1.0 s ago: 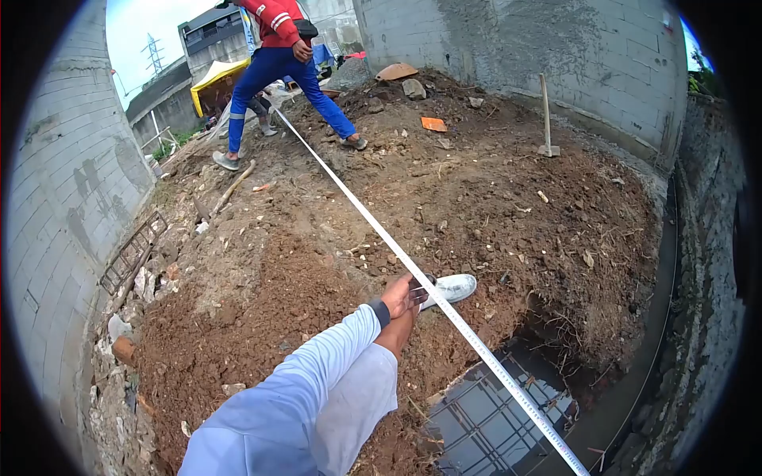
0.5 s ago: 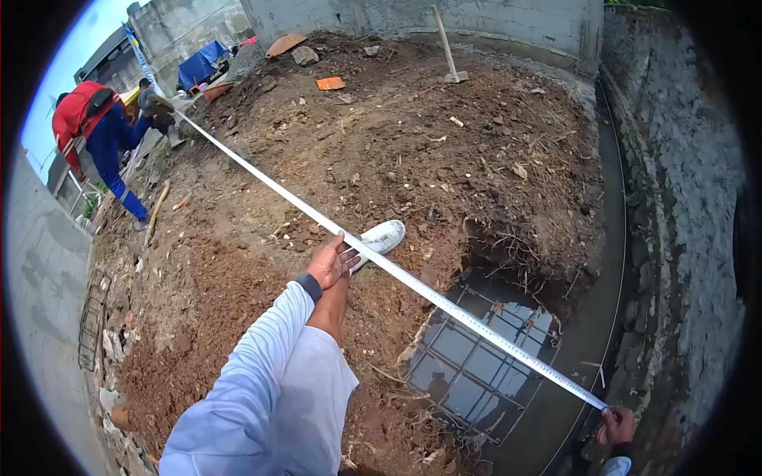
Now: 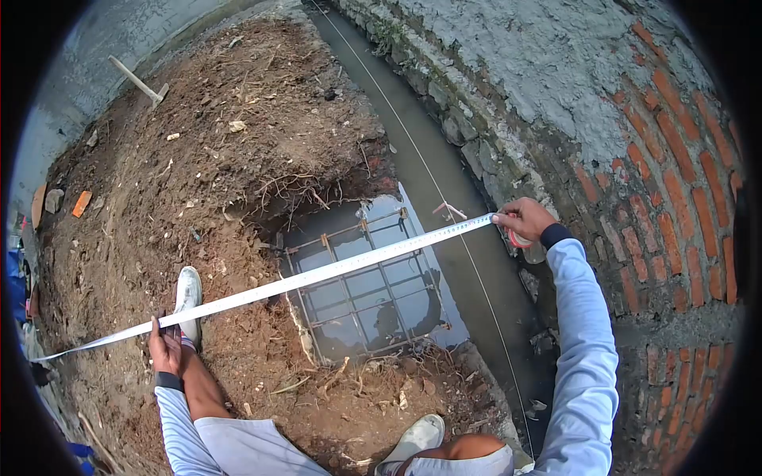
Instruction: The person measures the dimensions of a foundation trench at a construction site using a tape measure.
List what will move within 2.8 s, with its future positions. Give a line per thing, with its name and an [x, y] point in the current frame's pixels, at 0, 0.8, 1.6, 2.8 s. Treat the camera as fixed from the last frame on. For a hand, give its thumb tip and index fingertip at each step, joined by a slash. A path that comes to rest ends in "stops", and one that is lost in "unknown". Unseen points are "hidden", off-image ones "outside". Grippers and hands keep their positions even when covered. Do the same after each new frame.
white tape measure with red case: [298, 281] [298, 246] [299, 251] [174, 304]
left hand: [152, 318]/[162, 311] [165, 293]/[172, 290] [164, 299]/[169, 297] [161, 303]/[167, 301]
right hand: [497, 219]/[506, 221] [466, 193]/[477, 196] [471, 197]/[482, 197] [486, 194]/[494, 185]

